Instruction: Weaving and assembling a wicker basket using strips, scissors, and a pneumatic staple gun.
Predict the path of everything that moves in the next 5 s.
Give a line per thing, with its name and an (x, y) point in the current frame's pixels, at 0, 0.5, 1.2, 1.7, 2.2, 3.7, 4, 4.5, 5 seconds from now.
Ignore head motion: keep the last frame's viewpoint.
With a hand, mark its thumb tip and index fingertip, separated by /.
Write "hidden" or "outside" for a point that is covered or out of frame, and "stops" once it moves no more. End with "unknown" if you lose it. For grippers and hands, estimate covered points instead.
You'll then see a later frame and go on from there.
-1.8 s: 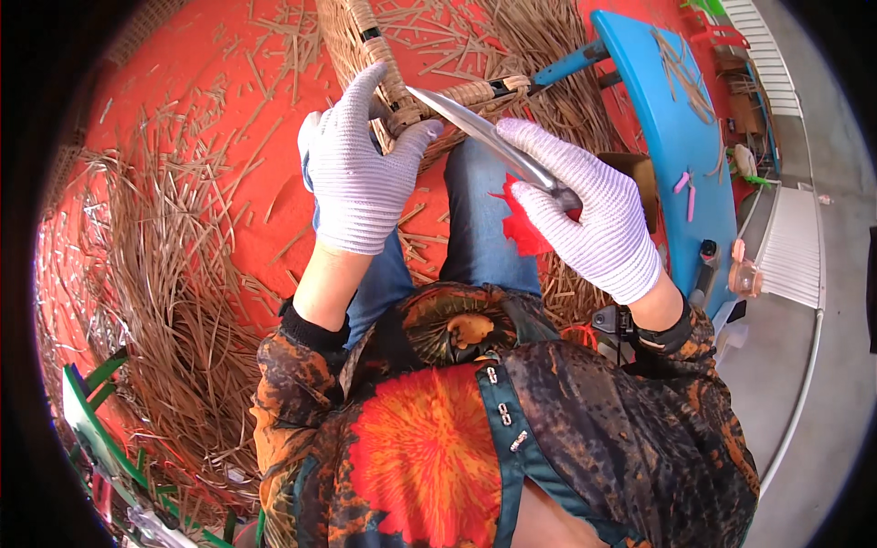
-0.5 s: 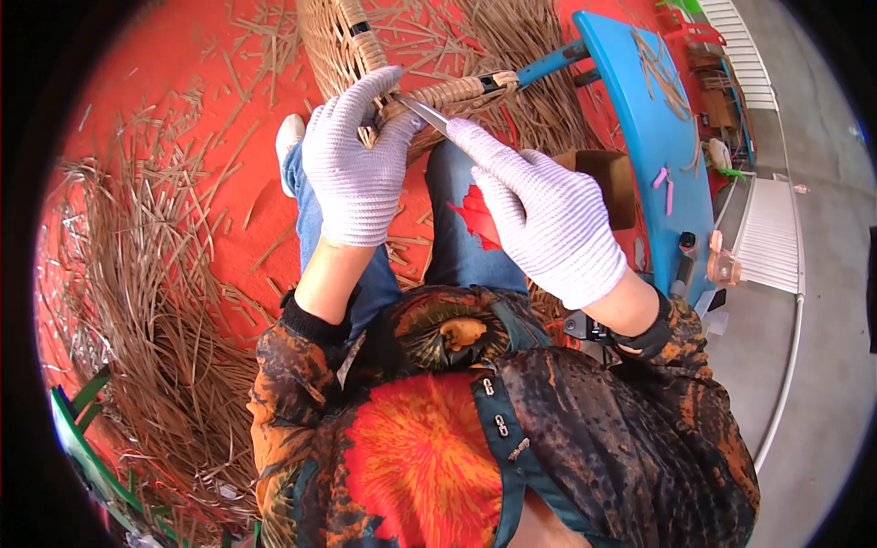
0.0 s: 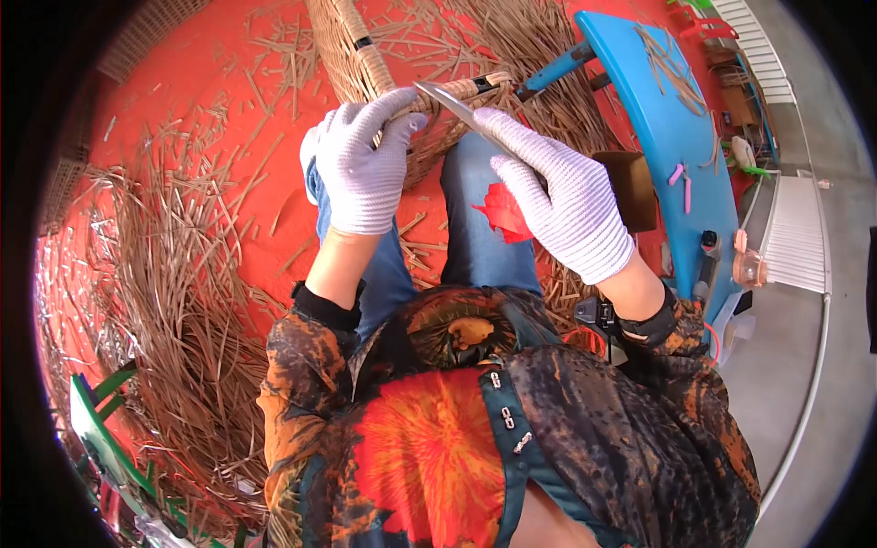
woven wicker basket: (384, 75) (387, 87) (395, 90) (397, 91) (389, 91) (391, 90) (395, 93) (394, 96) (406, 61)
red-handled scissors: (496, 144) (493, 122) (470, 154) (463, 151) (470, 141) (476, 162) (467, 166) (482, 153) (653, 144)
left hand: (403, 123)/(400, 93) (371, 98)/(362, 105) (390, 128)/(353, 95) (391, 123)/(354, 93) (385, 117)/(351, 92) (373, 122)/(349, 87) (371, 124)/(354, 84) (370, 116)/(368, 81) (379, 122)/(360, 89)
right hand: (504, 163)/(488, 115) (487, 134)/(491, 92) (483, 176)/(465, 127) (474, 172)/(446, 126) (468, 151)/(453, 116) (487, 184)/(470, 136) (473, 186)/(456, 141) (487, 165)/(468, 117) (657, 136)/(665, 124)

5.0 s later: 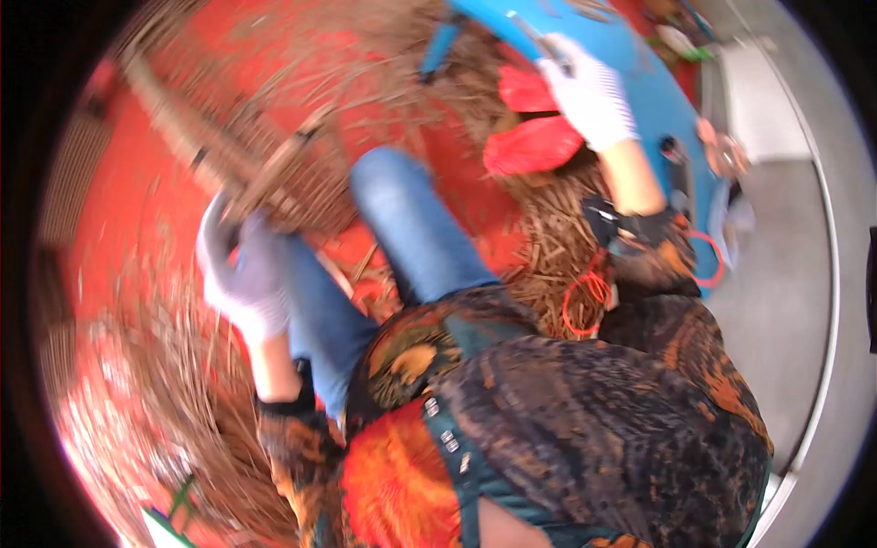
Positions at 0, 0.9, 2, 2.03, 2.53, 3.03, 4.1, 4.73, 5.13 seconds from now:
woven wicker basket: (247, 148) (266, 152) (271, 180) (270, 181) (260, 184) (265, 178) (230, 190) (228, 190) (235, 194)
red-handled scissors: (545, 75) (564, 109) stops
gray pneumatic staple gun: (677, 171) (677, 161) (558, 81) (560, 80) (553, 92) (548, 97) (471, 134) (463, 131) (456, 145)
left hand: (253, 216)/(224, 197) (245, 218)/(220, 196) (278, 221)/(223, 197) (275, 221)/(224, 197) (266, 213)/(225, 191) (278, 221)/(245, 215) (266, 202)/(226, 177) (284, 200)/(220, 174) (294, 205)/(228, 172)
right hand: (545, 65)/(551, 47) (672, 176)/(689, 166) (544, 130)/(549, 136) (545, 131)/(552, 138) (544, 137)/(546, 146) (538, 145)/(540, 150) (469, 242)/(446, 222) (454, 231)/(438, 211) (453, 256)/(423, 196)

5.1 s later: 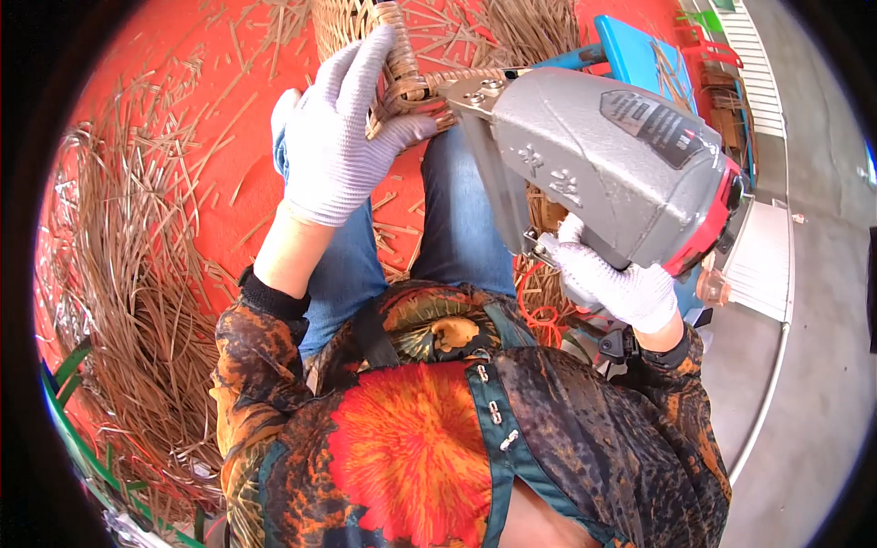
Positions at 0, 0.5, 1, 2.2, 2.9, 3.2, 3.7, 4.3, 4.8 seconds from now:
woven wicker basket: (381, 62) (382, 59) (371, 53) (354, 46) (351, 39) (373, 39) (423, 55) (429, 59) (420, 54)
gray pneumatic staple gun: (586, 178) (579, 173) (563, 160) (508, 140) (495, 142) (634, 200) (681, 234) (681, 249) (679, 273)
left hand: (426, 121)/(400, 36) (398, 119)/(375, 95) (397, 119)/(374, 95) (413, 119)/(370, 95) (404, 118)/(367, 101) (402, 123)/(376, 94) (405, 99)/(373, 75) (392, 100)/(365, 83) (376, 93)/(356, 62)
right hand: (554, 268)/(571, 207) (549, 266)/(569, 203) (539, 254)/(548, 216) (503, 224)/(514, 213) (510, 206)/(515, 188) (619, 220)/(598, 201) (669, 227)/(664, 229) (667, 254)/(678, 260) (674, 227)/(685, 225)

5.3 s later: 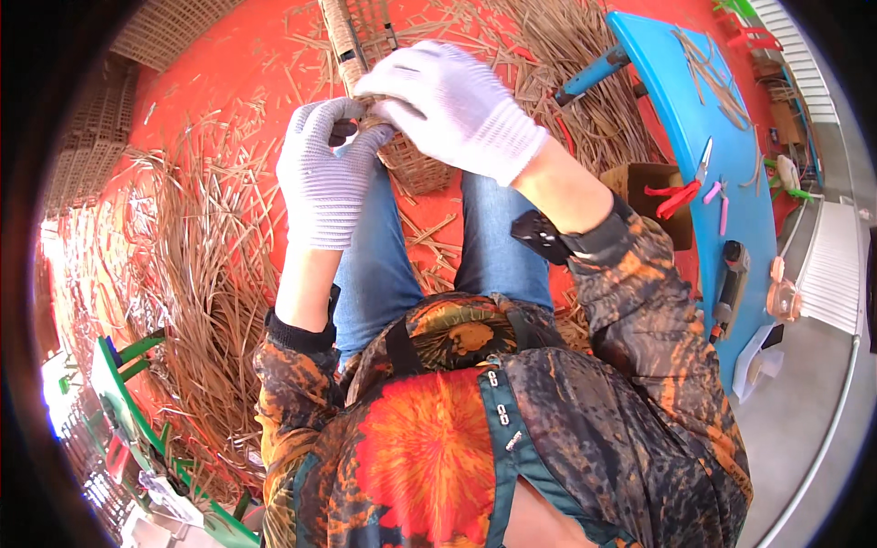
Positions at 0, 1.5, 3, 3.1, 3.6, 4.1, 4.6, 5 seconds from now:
woven wicker basket: (384, 82) (391, 44) (299, 85) (292, 86) (359, 79) (428, 80) (419, 78) (413, 85)
left hand: (381, 131)/(358, 108) (355, 69)/(320, 45) (102, 207)/(111, 204) (100, 218)/(110, 215) (135, 171)/(146, 170) (185, 99)/(176, 96) (205, 88)/(192, 75) (184, 100)/(180, 87)
right hand: (376, 105)/(367, 94) (442, 126)/(456, 95) outside outside outside (649, 52)/(644, 57) (652, 70)/(644, 72) (725, 181)/(733, 187)

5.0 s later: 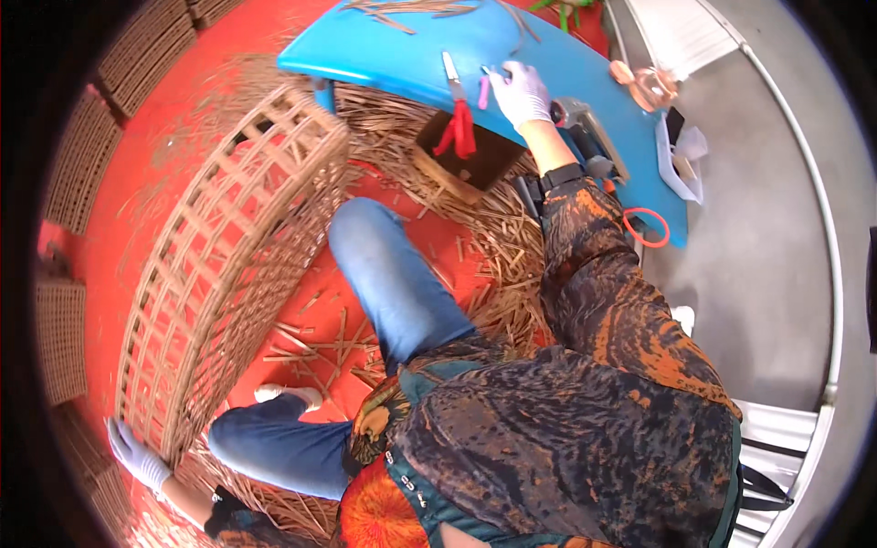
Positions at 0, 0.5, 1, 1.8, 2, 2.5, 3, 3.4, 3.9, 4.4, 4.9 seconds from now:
woven wicker basket: (226, 260) (235, 257) (228, 274) (201, 357) (200, 362) (199, 365) (200, 364) (203, 361) (204, 354) (211, 341) (205, 359)
gray pneumatic staple gun: (586, 141) (583, 130) (576, 3) (134, 528) (129, 509) (133, 512) (134, 507) (135, 507) (134, 492) (145, 539) (187, 543)
left hand: (119, 425)/(108, 418) (129, 427)/(116, 424) (133, 422)/(124, 424) (148, 401)/(136, 396) (148, 400)/(138, 396) (147, 399)/(143, 397) (145, 399)/(143, 395) (146, 397)/(139, 393) (148, 395)/(141, 390) (153, 398)/(140, 395) (168, 406)/(156, 401)
right hand: (490, 75)/(505, 69) (573, 136)/(586, 114) (592, 19)/(591, 34) (142, 434)/(126, 391) (141, 419)/(127, 383) (139, 423)/(126, 373) (141, 417)/(131, 367) (141, 421)/(126, 370) (147, 414)/(134, 378) (148, 397)/(151, 339) (224, 386)/(199, 316)

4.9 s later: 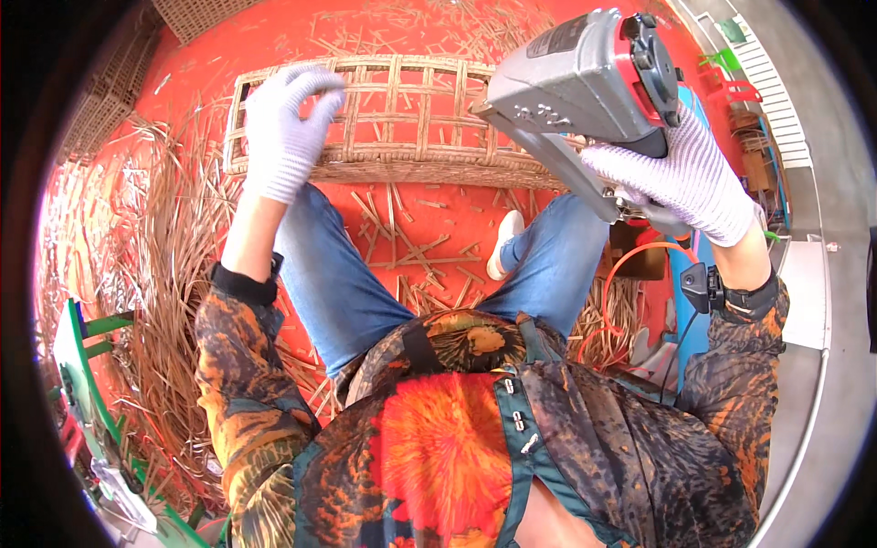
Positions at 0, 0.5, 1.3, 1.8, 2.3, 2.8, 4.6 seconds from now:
woven wicker basket: (418, 121) (399, 121) (392, 123) (389, 124) (381, 124) (374, 120) (441, 120)
gray pneumatic staple gun: (586, 103) (498, 106) (483, 106) (471, 108) (450, 110) (412, 106) (656, 123)
left hand: (334, 96)/(333, 79) (332, 160)/(334, 130) (347, 164)/(350, 133) (358, 163)/(359, 137) (350, 160)/(344, 125) (340, 159)/(326, 132) (317, 166)/(313, 139)
right hand: (591, 153)/(585, 111) (508, 176)/(507, 118) (490, 159)/(493, 125) (480, 163)/(499, 121) (460, 167)/(478, 122) (424, 163)/(431, 116) (645, 160)/(642, 143)

